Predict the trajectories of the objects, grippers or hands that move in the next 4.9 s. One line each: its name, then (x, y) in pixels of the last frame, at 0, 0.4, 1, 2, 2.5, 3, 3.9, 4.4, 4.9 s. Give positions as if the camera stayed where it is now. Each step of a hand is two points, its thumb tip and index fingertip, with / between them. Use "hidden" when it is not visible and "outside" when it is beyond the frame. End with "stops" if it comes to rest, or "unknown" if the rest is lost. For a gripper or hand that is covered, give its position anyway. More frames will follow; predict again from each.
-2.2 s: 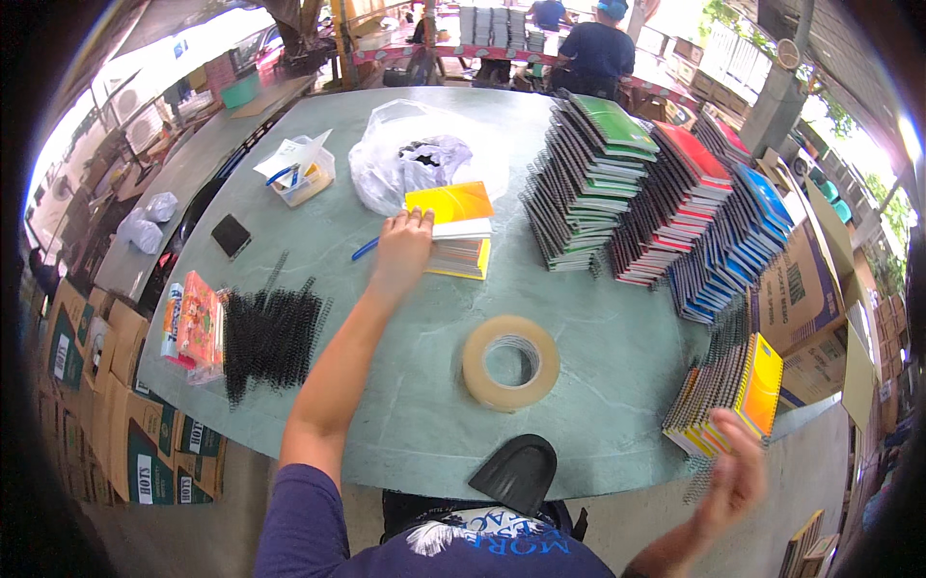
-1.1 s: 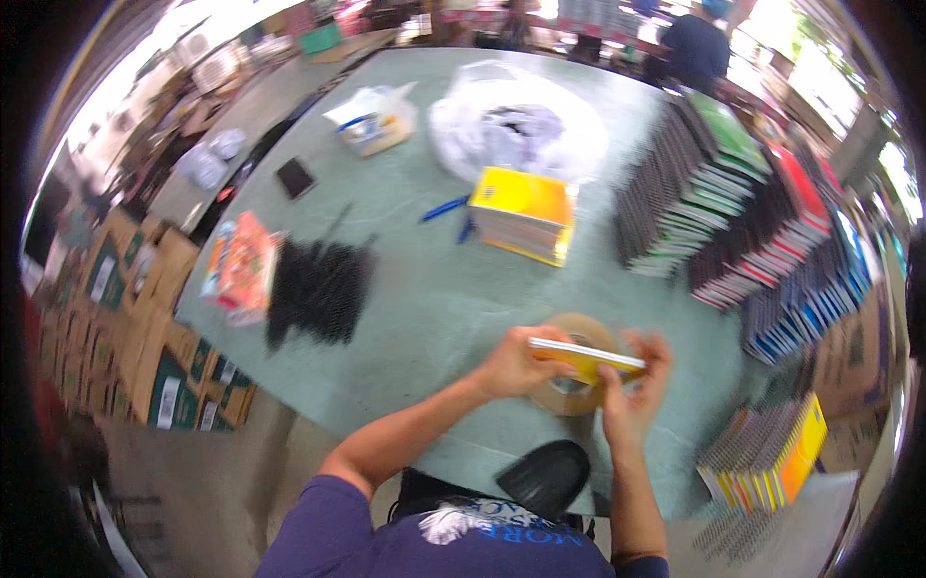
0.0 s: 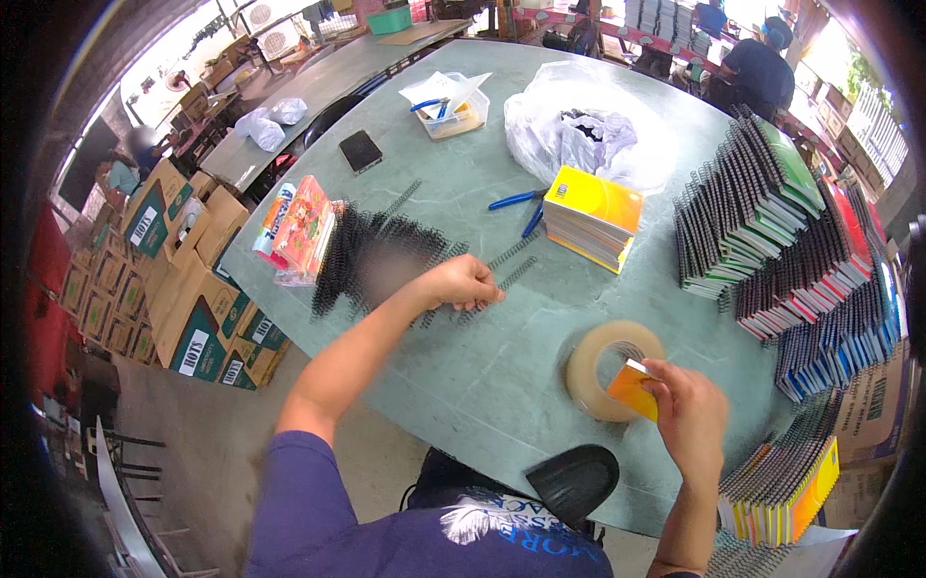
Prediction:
yellow-orange notebook: (637, 390) (628, 353) (630, 348) (628, 363) (620, 363) (625, 369) (638, 380) (618, 361) (644, 385)
black rubber pad: (574, 481) (574, 481) (574, 481) (574, 481) (574, 481) (578, 411) (629, 386) (620, 433) (588, 465)
black spiral coil: (501, 286) (505, 326) (569, 332) (545, 334) (548, 322) (560, 317) (601, 341) (621, 352) (623, 361)
left hand: (497, 294)/(490, 294) (519, 338)/(526, 313) (590, 333)/(596, 315) (590, 348)/(579, 324) (601, 448)/(604, 418) (575, 371)/(596, 350) (623, 362)/(649, 346) (630, 407)/(647, 385) (649, 397)/(659, 375)
right hand: (652, 387)/(654, 373) (643, 353)/(642, 336) (628, 345)/(621, 325) (622, 350)/(628, 336) (621, 346)/(623, 333) (652, 385)/(655, 363) (635, 395)/(637, 374) (629, 398)/(630, 370) (643, 397)/(641, 379)

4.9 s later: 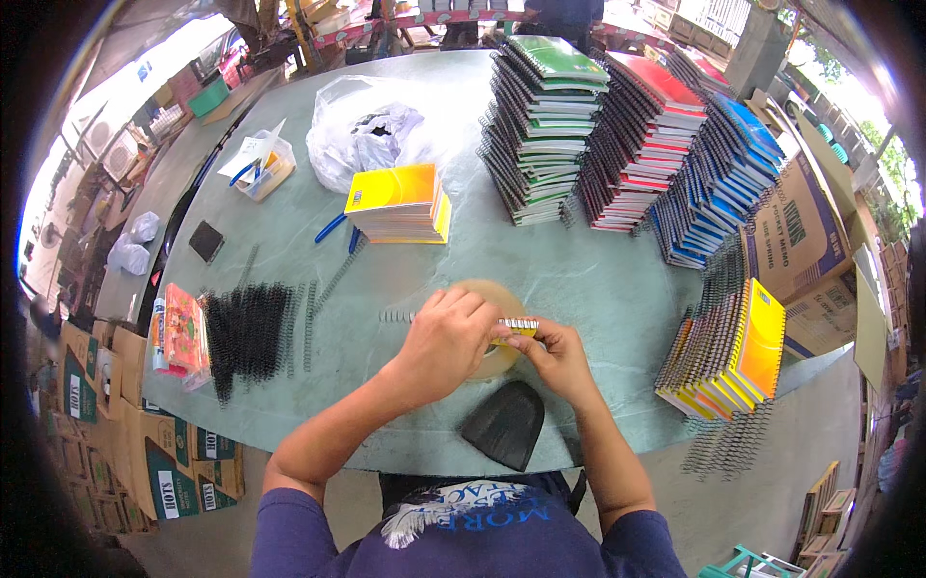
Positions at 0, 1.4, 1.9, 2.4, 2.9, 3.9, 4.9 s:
yellow-orange notebook: (499, 331) (761, 339) stops
yellow-orange notebook: (392, 188) (391, 187) (526, 296) (455, 306) (444, 305) (471, 322) (479, 326)
black rubber pad: (505, 423) (505, 423) (505, 423) (505, 423) (505, 423) (505, 423) (392, 334)
black spiral coil: (463, 319) (740, 332) stops
black spiral coil: (310, 325) (310, 325) (310, 325) (350, 261) (366, 280) (407, 325) hidden
left hand: (504, 339)/(502, 316) (387, 209)/(384, 195) (457, 318)/(459, 316) (375, 268)/(361, 259) (399, 319)/(402, 292) (408, 330)/(399, 318) (403, 349)/(400, 325)
right hand: (511, 341)/(501, 326) (742, 395)/(756, 367) (542, 291)/(543, 272) (464, 311)/(470, 301) (451, 306)/(445, 294) (455, 331)/(438, 309) (496, 327)/(490, 310)

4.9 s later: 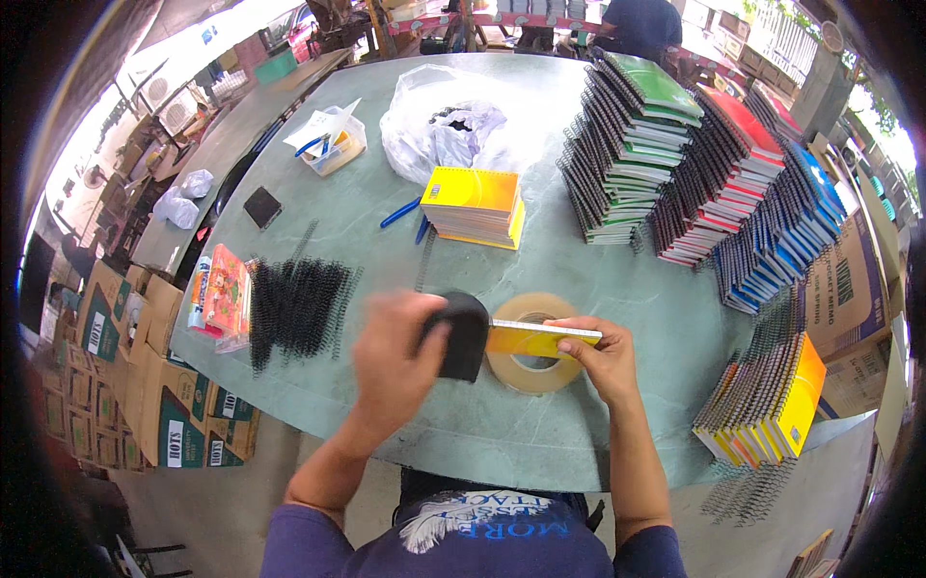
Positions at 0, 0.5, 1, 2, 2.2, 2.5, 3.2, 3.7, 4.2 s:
yellow-orange notebook: (543, 340) (550, 345) (559, 350) (564, 342) (539, 333) (528, 332) (559, 312) (791, 374) (792, 383)
black rubber pad: (456, 335) (487, 323) (532, 335) (532, 436) stops
black spiral coil: hidden hidden hidden (531, 326) (524, 322) (523, 322) (561, 303) (773, 357) (776, 368)
left hand: (464, 352)/(467, 327) (483, 330)/(496, 307) (527, 338)/(541, 315) (564, 348)/(577, 318) (587, 359)/(595, 338) (594, 365)/(601, 351) (551, 349)/(558, 314) (610, 387)/(618, 363) (584, 383)/(588, 365)
right hand: (558, 342)/(554, 325) (562, 350)/(557, 333) (558, 357)/(554, 337) (576, 351)/(567, 336) (579, 357)/(572, 349) (582, 362)/(574, 353) (613, 335)/(621, 314) (825, 386)/(836, 359) (819, 392)/(826, 374)

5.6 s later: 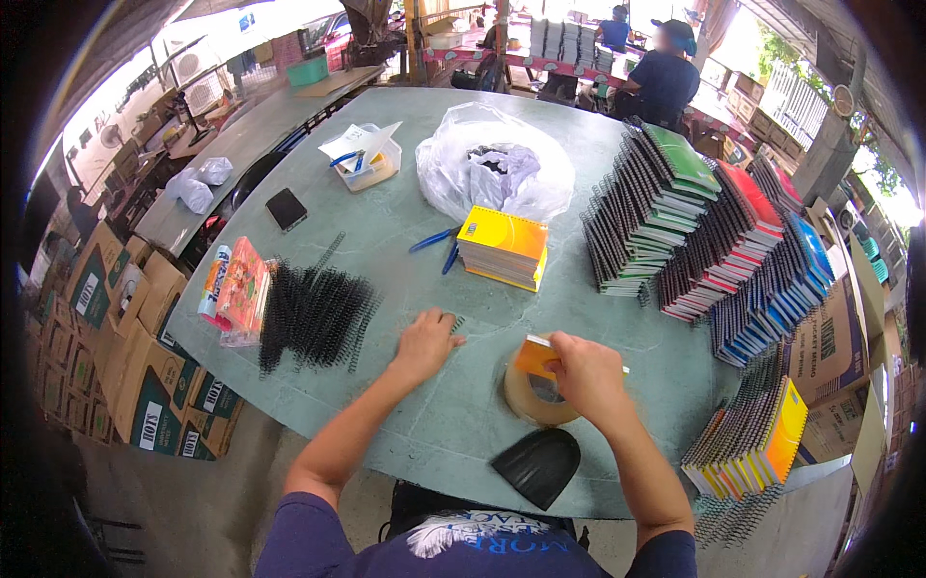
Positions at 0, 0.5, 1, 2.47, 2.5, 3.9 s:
yellow-orange notebook: (550, 361) (541, 357) (545, 362) (547, 363) (551, 362) (592, 383)
black rubber pad: (538, 465) (538, 465) (538, 465) (544, 463) (547, 466) (586, 377)
black spiral coil: (453, 324) (480, 345) (488, 360) (481, 336) (473, 332) hidden
left hand: (458, 340)/(447, 327) (485, 357)/(483, 340) (489, 370)/(499, 349) (531, 453)/(540, 429) (536, 451)/(550, 423) (585, 349)/(597, 330)
right hand: (551, 362)/(560, 350) (538, 359)/(539, 349) (539, 363)/(536, 352) (559, 360)/(563, 344) (568, 364)/(572, 349) (576, 388)/(570, 369)

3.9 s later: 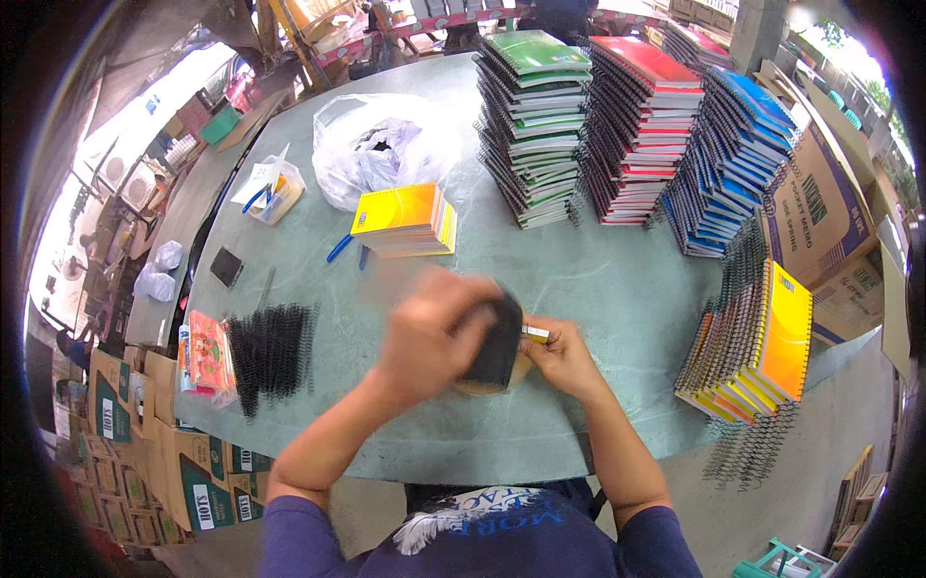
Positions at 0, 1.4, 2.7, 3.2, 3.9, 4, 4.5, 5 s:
yellow-orange notebook: (525, 335) (510, 329) (788, 315) (782, 328) stops
yellow-orange notebook: (395, 208) (395, 208) (395, 208) (393, 215) (465, 339) (472, 329) (460, 331) (454, 334)
black rubber pad: (489, 340) (510, 454) stops
black spiral coil: hidden (486, 315) (763, 308) (762, 322) stops
black spiral coil: hidden hidden hidden hidden hidden hidden (392, 370) (374, 318)
black spiral coil: hidden hidden hidden hidden hidden (253, 359) (334, 409) (334, 409)
left hand: (477, 309)/(479, 284) (536, 346)/(545, 326) (502, 340)/(507, 319) (391, 245)/(391, 225) (331, 327)/(319, 330) (330, 327)/(320, 326) (361, 321)/(345, 323) (380, 322)/(375, 329)
right hand: (514, 343)/(501, 325) (544, 346)/(541, 333) (775, 376)/(779, 340) (637, 377)/(639, 343) (485, 334)/(478, 323) (484, 327)/(478, 316) (470, 324)/(459, 314) (466, 328)/(453, 316)

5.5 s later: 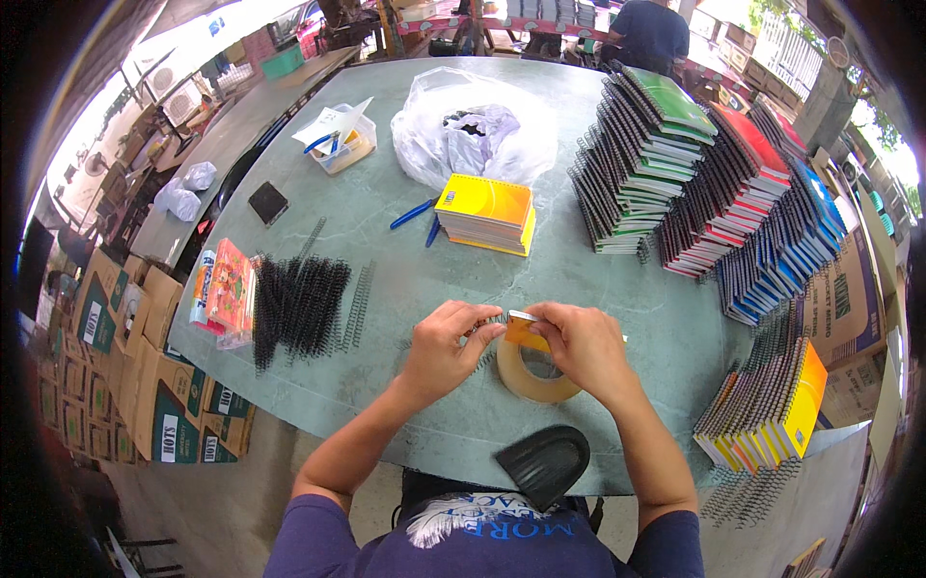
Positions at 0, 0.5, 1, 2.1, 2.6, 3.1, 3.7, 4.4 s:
yellow-orange notebook: (540, 332) (537, 334) (532, 334) (558, 351) (573, 354) (577, 326) (584, 335) (594, 335)
black rubber pad: (546, 462) (546, 462) (546, 462) (546, 462) (546, 462) (527, 391) (532, 354) (544, 321)
black spiral coil: (485, 324) (483, 311) (485, 324) (492, 329) (467, 311) (480, 295) (543, 317) hidden
left hand: (498, 325)/(497, 311) (497, 322)/(497, 305) (502, 327)/(498, 313) (496, 337)/(489, 320) (524, 377)/(513, 359) (508, 374)/(515, 339) (516, 319)/(520, 296) (540, 332)/(546, 304)
right hand: (539, 328)/(531, 318) (544, 334)/(526, 316) (541, 333)/(525, 315) (517, 334)/(522, 311) (523, 335)/(527, 318) (581, 335)/(580, 313) (578, 345)/(575, 324) (577, 342)/(572, 324)

